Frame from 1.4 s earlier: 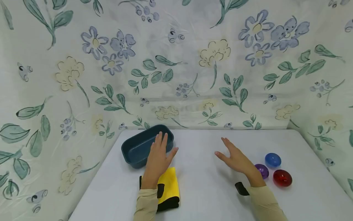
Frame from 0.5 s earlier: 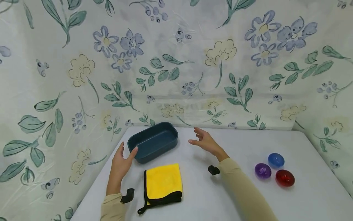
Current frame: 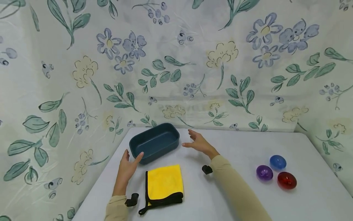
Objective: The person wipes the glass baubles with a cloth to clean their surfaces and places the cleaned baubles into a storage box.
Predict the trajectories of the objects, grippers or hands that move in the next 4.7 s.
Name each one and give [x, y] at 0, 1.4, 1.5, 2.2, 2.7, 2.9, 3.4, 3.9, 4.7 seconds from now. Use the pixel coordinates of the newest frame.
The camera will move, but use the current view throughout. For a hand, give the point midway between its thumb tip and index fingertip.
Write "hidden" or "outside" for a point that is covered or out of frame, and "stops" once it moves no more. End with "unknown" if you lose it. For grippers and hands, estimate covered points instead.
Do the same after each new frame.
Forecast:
dark teal storage box: [154, 144] [160, 143] [160, 143] [166, 143] [172, 142] [174, 141] [181, 141] [189, 141] [200, 143]
left hand: [127, 150] [139, 152] [139, 152] [144, 151] [149, 150] [151, 150] [158, 149] [165, 149] [174, 148]
right hand: [177, 136] [170, 140] [170, 140] [175, 139] [181, 139] [183, 139] [190, 140] [199, 142] [210, 146]

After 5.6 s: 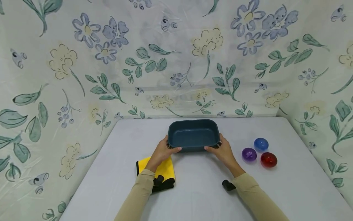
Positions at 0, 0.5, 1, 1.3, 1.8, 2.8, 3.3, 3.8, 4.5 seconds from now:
left hand: [167, 139] [166, 139] [166, 140] [166, 140] [167, 139] [167, 139] [161, 141] [141, 149] [138, 163]
right hand: [204, 139] [204, 139] [217, 137] [233, 139] [258, 144] [259, 157] stops

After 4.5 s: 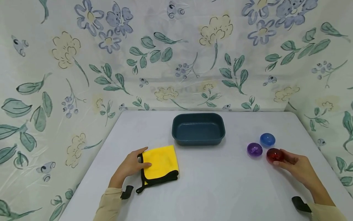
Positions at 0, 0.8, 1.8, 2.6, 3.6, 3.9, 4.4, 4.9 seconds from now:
yellow cloth with black trim: [160, 164] [160, 164] [159, 162] [163, 158] [172, 142] [177, 138] [187, 135] [188, 134]
red glass bauble: [275, 156] [274, 156] [273, 155] [274, 155] [247, 138] [233, 133] [212, 131] [201, 136]
left hand: [142, 155] [143, 157] [138, 155] [144, 150] [156, 130] [162, 126] [172, 124] [177, 126]
right hand: [266, 155] [266, 155] [265, 154] [266, 152] [243, 137] [229, 132] [207, 130] [195, 135]

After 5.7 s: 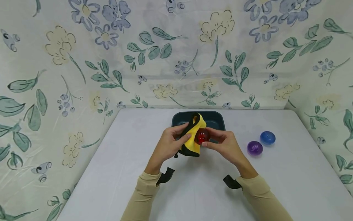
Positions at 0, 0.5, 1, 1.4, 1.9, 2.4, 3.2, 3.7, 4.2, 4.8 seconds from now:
yellow cloth with black trim: [192, 135] [192, 139] [192, 140] [193, 138] [192, 140] [193, 142] [194, 142] [192, 140] [193, 142] [195, 142]

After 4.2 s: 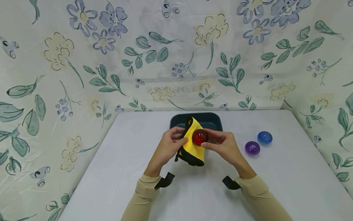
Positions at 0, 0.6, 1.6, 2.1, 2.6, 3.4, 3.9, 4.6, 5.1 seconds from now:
yellow cloth with black trim: [191, 143] [192, 143] [185, 148] [189, 142] [189, 139] [191, 141] [193, 141] [192, 141] [194, 144]
red glass bauble: [200, 137] [203, 134] [196, 145] [200, 139] [202, 136] [201, 138] [204, 135] [202, 139] [203, 136]
right hand: [194, 136] [197, 133] [189, 144] [193, 138] [195, 135] stops

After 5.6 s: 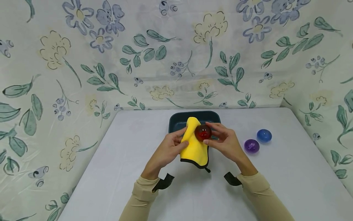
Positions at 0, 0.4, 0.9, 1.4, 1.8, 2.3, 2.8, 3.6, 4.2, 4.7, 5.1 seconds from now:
yellow cloth with black trim: [194, 144] [191, 141] [188, 142] [187, 147] [190, 151] [190, 150] [189, 147] [188, 145] [188, 147] stops
red glass bauble: [203, 133] [203, 135] [201, 140] [197, 144] [198, 139] [200, 137] [201, 139] [199, 144] [198, 141] [201, 138] [202, 139]
right hand: [196, 132] [195, 134] [192, 139] [188, 142] [190, 139] [193, 136] [193, 138] [191, 143] [190, 140] [193, 137] [194, 138]

